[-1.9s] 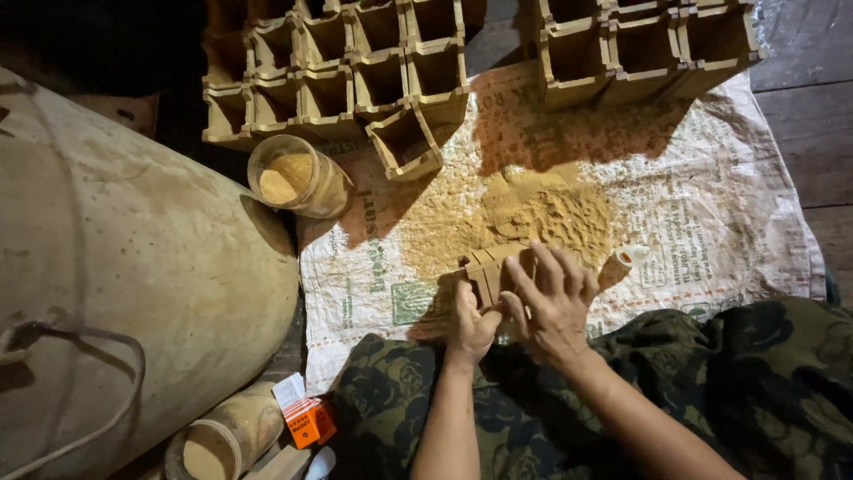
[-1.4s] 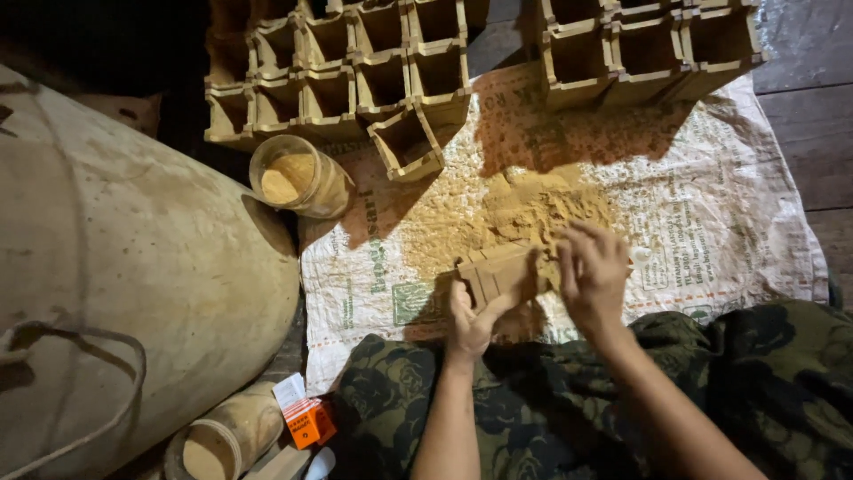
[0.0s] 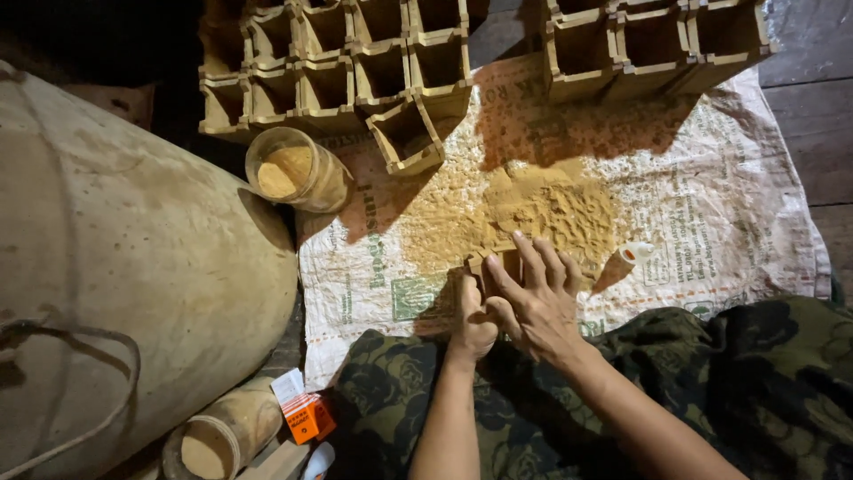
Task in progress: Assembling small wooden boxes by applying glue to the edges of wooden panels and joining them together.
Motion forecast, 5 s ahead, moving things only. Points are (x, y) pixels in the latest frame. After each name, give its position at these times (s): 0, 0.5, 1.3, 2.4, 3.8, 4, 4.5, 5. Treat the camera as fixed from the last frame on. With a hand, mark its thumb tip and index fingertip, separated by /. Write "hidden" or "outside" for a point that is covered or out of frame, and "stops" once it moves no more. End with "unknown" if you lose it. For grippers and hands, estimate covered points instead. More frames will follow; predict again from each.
small wooden box: (504, 269) (498, 271) (504, 269) (510, 271) (515, 282) (519, 279) (517, 282) (512, 277)
left hand: (513, 287)/(506, 277) (511, 282)/(496, 267) (515, 301)/(498, 278) (506, 304)/(487, 268) (513, 312)/(470, 278) (520, 308)/(469, 278) (526, 303)/(479, 265) (516, 312)/(511, 272)
right hand: (487, 299)/(489, 261) (478, 306)/(474, 267) (488, 311)/(485, 272) (506, 298)/(500, 274) (526, 242)/(520, 219) (563, 233)/(564, 225) (542, 258)/(538, 255) (501, 269)/(509, 246)

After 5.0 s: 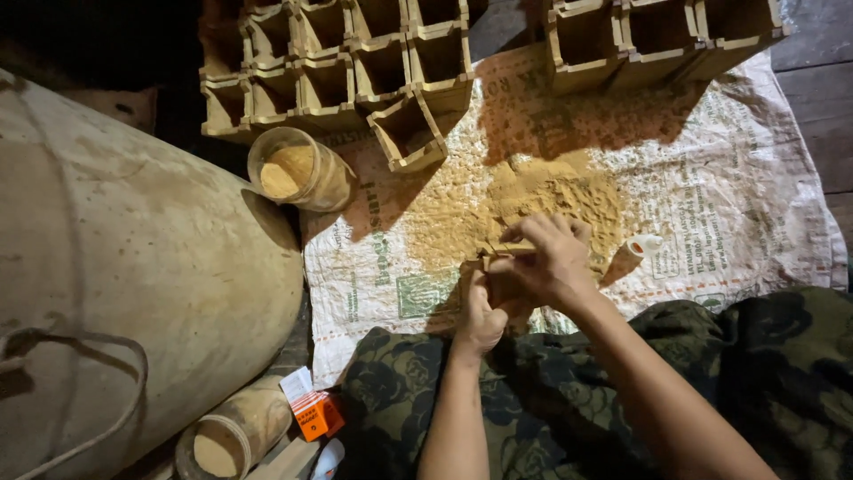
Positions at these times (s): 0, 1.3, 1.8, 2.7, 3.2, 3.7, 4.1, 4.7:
left hand: (518, 307)/(512, 267) (512, 311)/(479, 274) (511, 296)/(495, 260) (508, 309)/(476, 273) (513, 301)/(476, 264) (506, 310)/(483, 267) (521, 301)/(470, 272) (518, 300)/(473, 261)
right hand: (501, 264)/(508, 241) (555, 246)/(565, 222) (490, 297)/(483, 264) (568, 242)/(575, 245) (514, 250)/(521, 247) (517, 252)/(523, 230) (573, 237)/(574, 234) (525, 262)/(523, 253)

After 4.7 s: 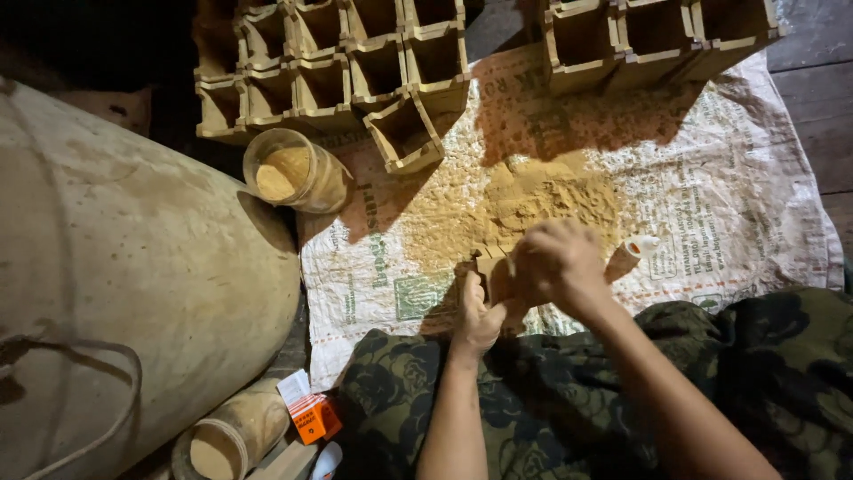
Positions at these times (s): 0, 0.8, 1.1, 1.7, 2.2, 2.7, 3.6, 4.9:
small white glue bottle: (641, 245) (641, 245) (641, 245) (641, 245) (618, 246) (497, 277) (489, 283) (486, 285)
left hand: (519, 302)/(473, 261) (511, 297)/(505, 261) (512, 302)/(496, 268) (503, 288)/(479, 265) (502, 278)/(481, 255) (449, 291)/(487, 269) (441, 286)/(477, 252) (438, 280)/(462, 246)
right hand: (526, 263)/(524, 254) (500, 258)/(511, 229) (554, 207)/(561, 215) (648, 265)/(675, 235) (602, 246)/(609, 233) (521, 284)/(513, 277) (503, 287)/(497, 279) (492, 291)/(493, 283)

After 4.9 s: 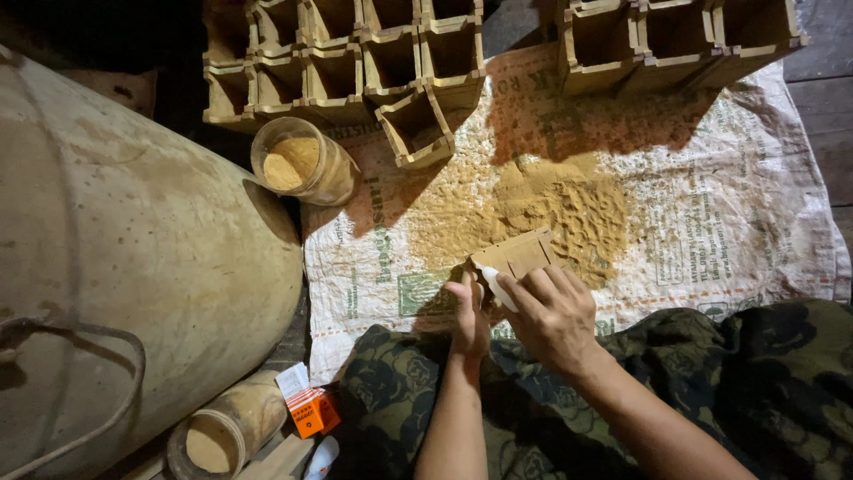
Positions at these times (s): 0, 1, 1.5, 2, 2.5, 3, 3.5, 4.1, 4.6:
small white glue bottle: (498, 287) (505, 283) (514, 280) (525, 277) (532, 274) (539, 270) (545, 268) (550, 265) (555, 262)
left hand: (445, 279)/(469, 246) (456, 291)/(489, 256) (450, 286)/(489, 249) (452, 286)/(489, 246) (451, 290)/(480, 260) (453, 287)/(481, 258) (451, 286)/(481, 259) (449, 293)/(471, 270) (449, 287)/(480, 255)
right hand: (501, 293)/(503, 285) (510, 286)/(511, 285) (523, 283)/(522, 280) (535, 279)/(530, 277) (539, 279)/(538, 274) (547, 274)/(545, 268) (549, 273)/(550, 266) (557, 269)/(558, 264) (558, 267)/(561, 262)

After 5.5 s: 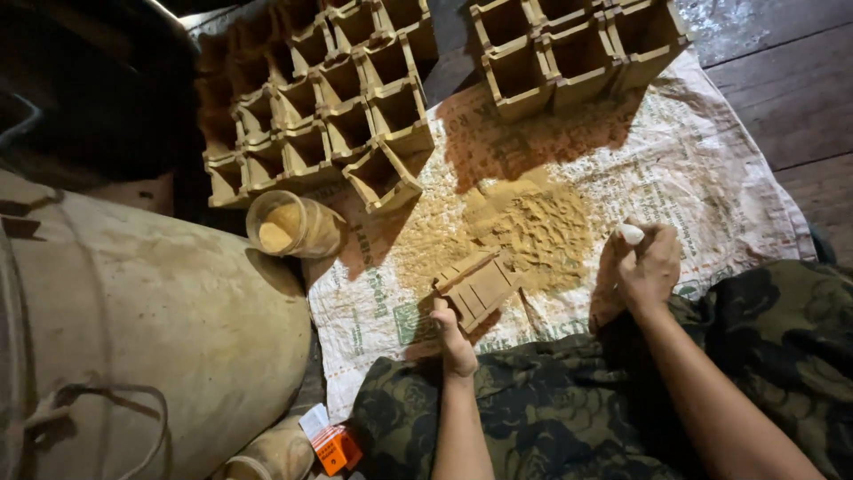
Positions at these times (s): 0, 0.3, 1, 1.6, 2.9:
small wooden box: (477, 289) (465, 288) (445, 281) (489, 301) (481, 281)
left hand: (434, 309)/(439, 273) (442, 324)/(443, 284) (432, 310)/(423, 293) (475, 324)/(451, 302) (456, 295)/(441, 272)
right hand: (625, 240)/(646, 233) (671, 251)/(685, 206) (628, 275)/(636, 242) (548, 323)/(538, 293) (525, 283)/(526, 277)

